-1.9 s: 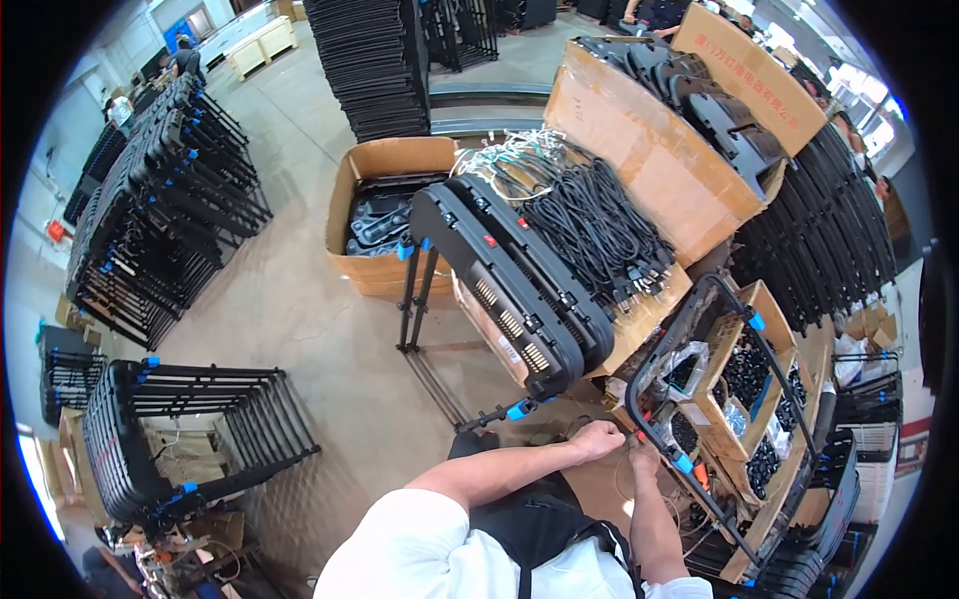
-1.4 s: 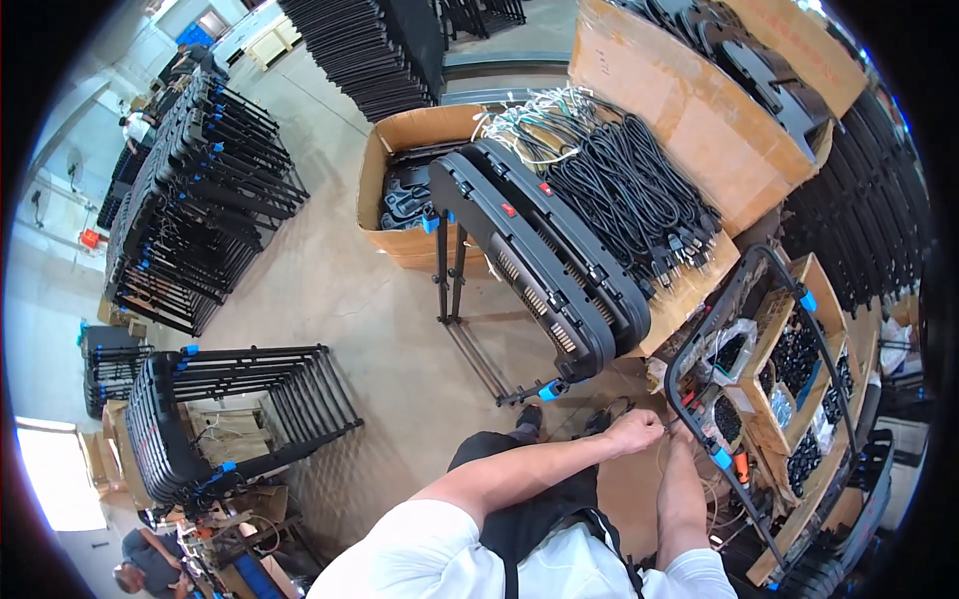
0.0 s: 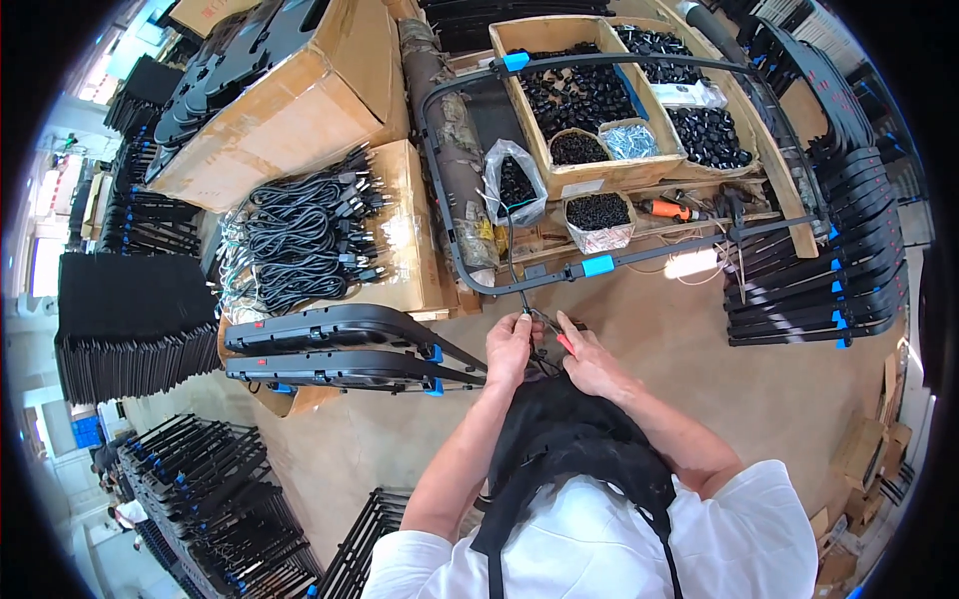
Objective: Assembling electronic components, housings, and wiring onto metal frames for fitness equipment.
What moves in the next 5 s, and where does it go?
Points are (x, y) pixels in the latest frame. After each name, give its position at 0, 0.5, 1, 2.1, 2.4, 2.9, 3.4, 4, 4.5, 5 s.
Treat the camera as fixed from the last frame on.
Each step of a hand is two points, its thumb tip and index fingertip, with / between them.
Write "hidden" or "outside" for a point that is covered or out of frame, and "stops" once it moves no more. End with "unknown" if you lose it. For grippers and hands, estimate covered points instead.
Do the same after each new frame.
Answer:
red-handled pliers: (557, 334) (557, 335) (549, 348) (535, 341) (544, 322) (566, 248) stops
black power cord: (526, 307) (516, 307) (517, 331) (519, 314) (519, 314) (519, 314) (519, 314) hidden hidden hidden
black vented plastic cover: hidden hidden hidden hidden hidden hidden hidden (286, 10) (263, 43) outside
left hand: (526, 315)/(532, 317) (520, 317)/(529, 321) (515, 299)/(524, 306) (518, 251)/(505, 258) (516, 249)/(503, 259) (529, 254)/(517, 259) (339, 169)/(331, 169) (243, 48)/(243, 55) (255, 57)/(255, 67) (427, 150)/(381, 136)
right hand: (572, 359)/(566, 314) (573, 369)/(558, 316) (556, 381)/(549, 320) (535, 358)/(537, 308) (546, 351)/(544, 323) (563, 278)/(567, 275) (613, 299)/(615, 303) (650, 284)/(646, 277) (566, 138)/(561, 136) outside/(387, 15)

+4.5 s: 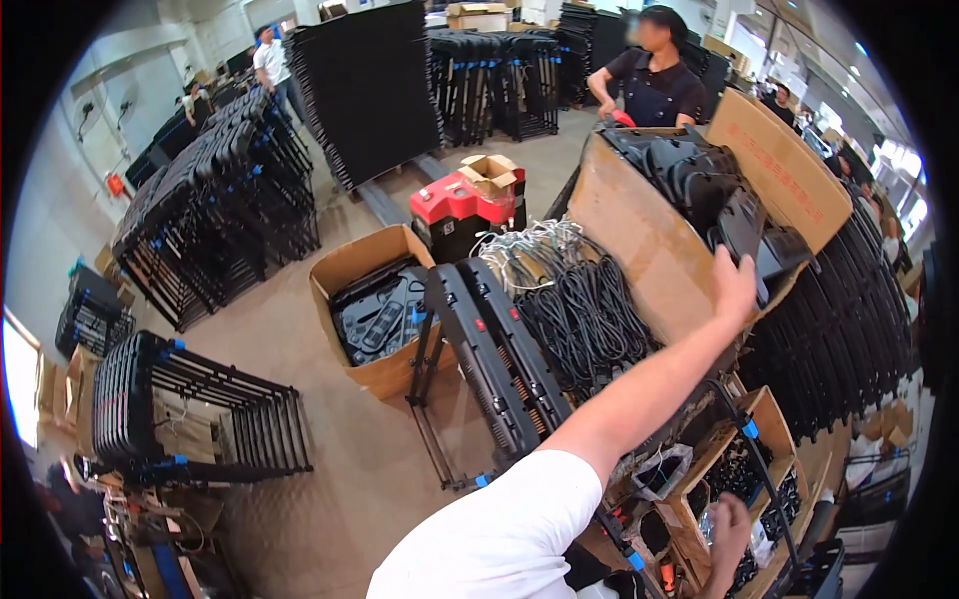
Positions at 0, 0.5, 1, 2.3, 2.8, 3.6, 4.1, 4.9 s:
black vented plastic cover: (740, 232) (797, 367) (724, 485) (672, 455) (659, 445) (675, 436) stops
left hand: (745, 254)/(734, 251) (724, 461)/(723, 420) (605, 487)/(610, 469) (604, 484)/(614, 458) (601, 482)/(605, 457) (669, 536)/(671, 536) (628, 530)/(628, 535) (651, 530)/(646, 535)
right hand: (723, 507)/(721, 500) (812, 404)/(790, 381) (705, 522)/(706, 516) (648, 480)/(651, 472) (642, 476)/(644, 470) outside (642, 580)/(633, 576) (663, 581)/(661, 576)

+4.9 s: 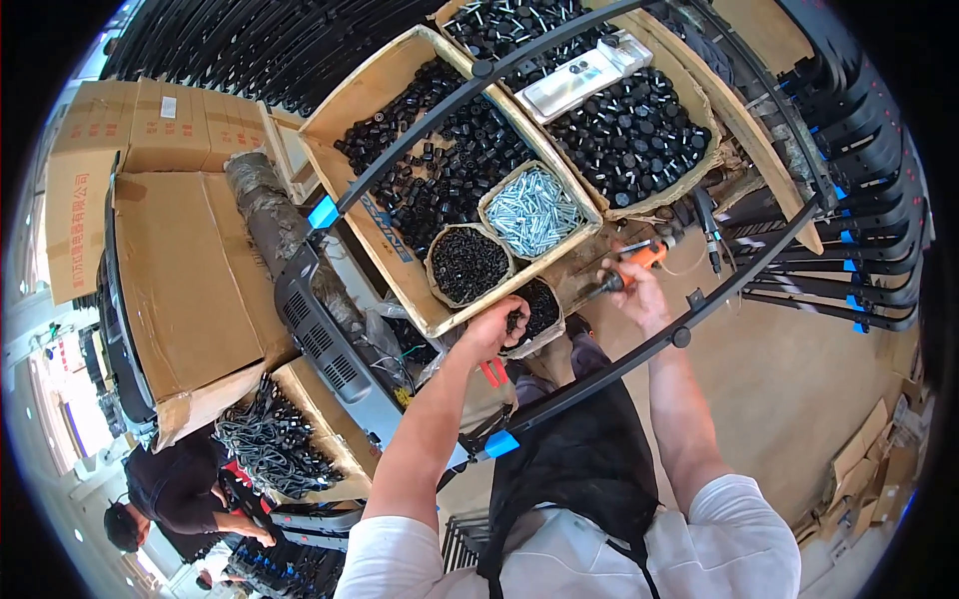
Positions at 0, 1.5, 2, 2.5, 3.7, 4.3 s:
orange pneumatic screwdriver: (635, 264) (435, 460) (331, 438) hidden (287, 427) (343, 479)
handful of small black screws: (514, 319) (426, 376) (403, 419) hidden hidden (463, 451)
left hand: (521, 304)/(526, 314) (390, 367)/(405, 361) (384, 410)/(384, 394) (372, 402)/(363, 397) (372, 393)/(373, 396) (439, 439)/(451, 431)
right hand: (622, 264)/(616, 255) (442, 440)/(406, 391) (356, 425)/(327, 370) unknown

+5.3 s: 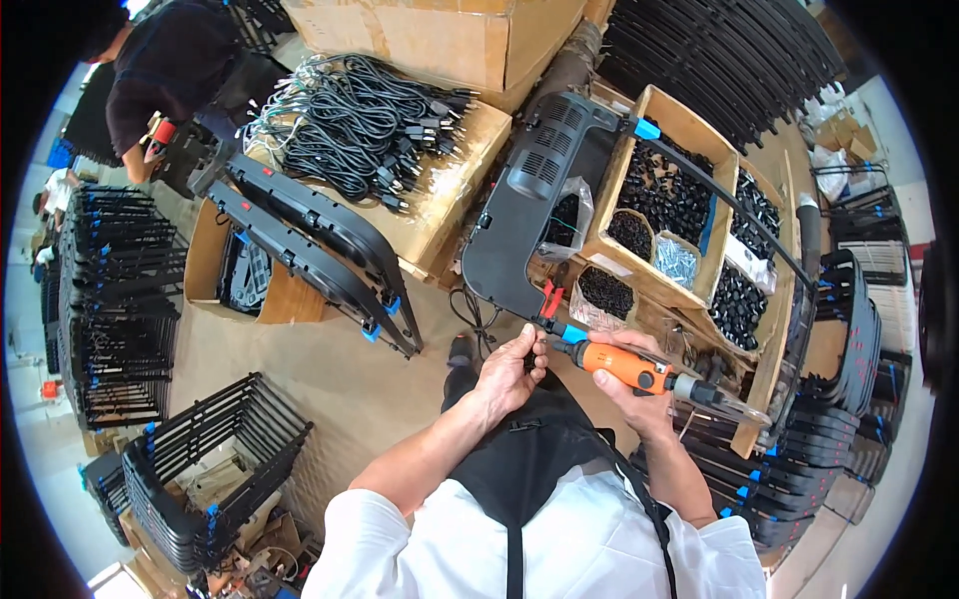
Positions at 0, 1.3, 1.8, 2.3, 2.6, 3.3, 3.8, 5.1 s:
orange pneumatic screwdriver: (626, 367) (600, 360) (582, 334) (586, 334) (596, 343) (574, 356) (550, 330) (544, 284)
handful of small black screws: (530, 359) hidden hidden (501, 354) (515, 357) (514, 344) (507, 345) (496, 301)
left hand: (527, 327)/(541, 339) (487, 290)/(460, 260) (465, 289)/(477, 287) (509, 329)/(518, 338) (522, 331)/(538, 333) (514, 311)/(521, 320) (505, 316)/(517, 326) (489, 262)/(505, 273)
right hand: (598, 376)/(615, 339) (570, 362)/(587, 329) (556, 342)/(562, 317) (556, 340)/(565, 307) (567, 349)/(584, 307) (544, 360)/(562, 324) (522, 334)/(530, 301) (515, 295)/(529, 249)

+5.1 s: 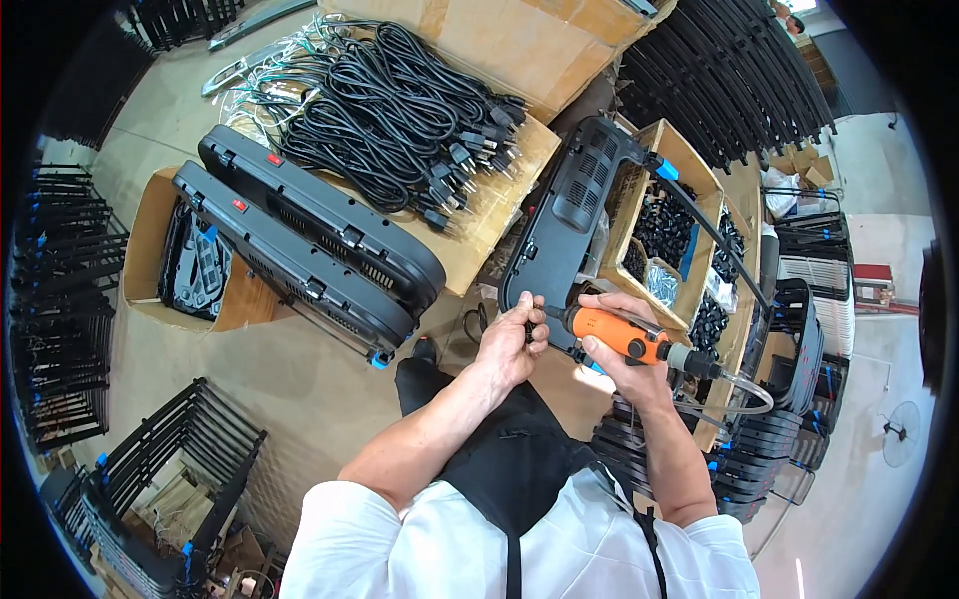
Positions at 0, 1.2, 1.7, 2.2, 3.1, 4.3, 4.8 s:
orange pneumatic screwdriver: (619, 335) (590, 282) (697, 253) (735, 190) (703, 139) (704, 132) (676, 117)
handful of small black screws: (529, 331) (516, 349) (583, 268) (641, 215) (625, 215) (627, 170) (639, 192)
left hand: (524, 291)/(538, 302) (519, 316)/(534, 324) (580, 232)/(591, 243) (638, 185)/(647, 196) (634, 191)/(637, 203) (613, 143)/(628, 148) (631, 169)/(645, 177)
right hand: (588, 343)/(605, 300) (561, 293)/(574, 252) (668, 265)/(680, 231) (708, 200)/(712, 176) (684, 143)/(684, 128) (687, 136)/(683, 116) (655, 121)/(655, 104)

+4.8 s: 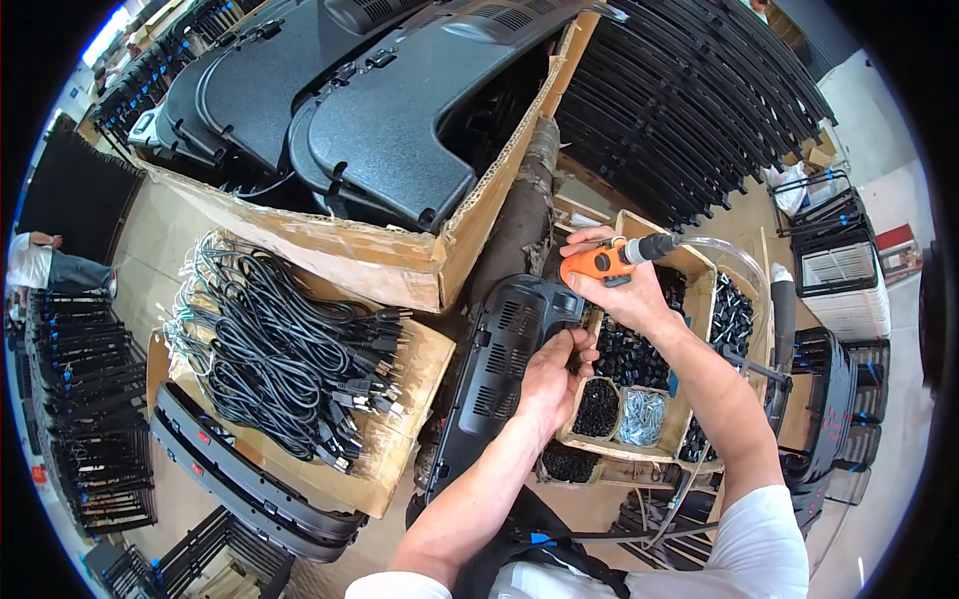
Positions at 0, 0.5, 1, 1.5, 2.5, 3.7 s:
black metal frame with blue clips: (622, 422) (622, 422) (622, 422) (622, 422) (622, 422) (631, 440)
black vented plastic cover: (491, 386) (491, 386) (491, 386) (491, 386) (491, 386) (448, 389)
orange pneumatic screwdriver: (602, 262) (590, 259) (610, 321) (554, 307) (651, 457) (618, 468)
handful of small black screws: (574, 361) (550, 367) (531, 343) (517, 330) (510, 490) hidden
left hand: (562, 331)/(583, 334) (548, 338)/(559, 332) (506, 316)/(526, 317) (491, 311)/(509, 305) (509, 470)/(524, 469) (560, 512)/(531, 514)
right hand: (572, 280)/(574, 244) (559, 284)/(561, 253) (580, 334)/(581, 283) (530, 325)/(533, 274) (617, 438)/(639, 390) (579, 523)/(576, 527)

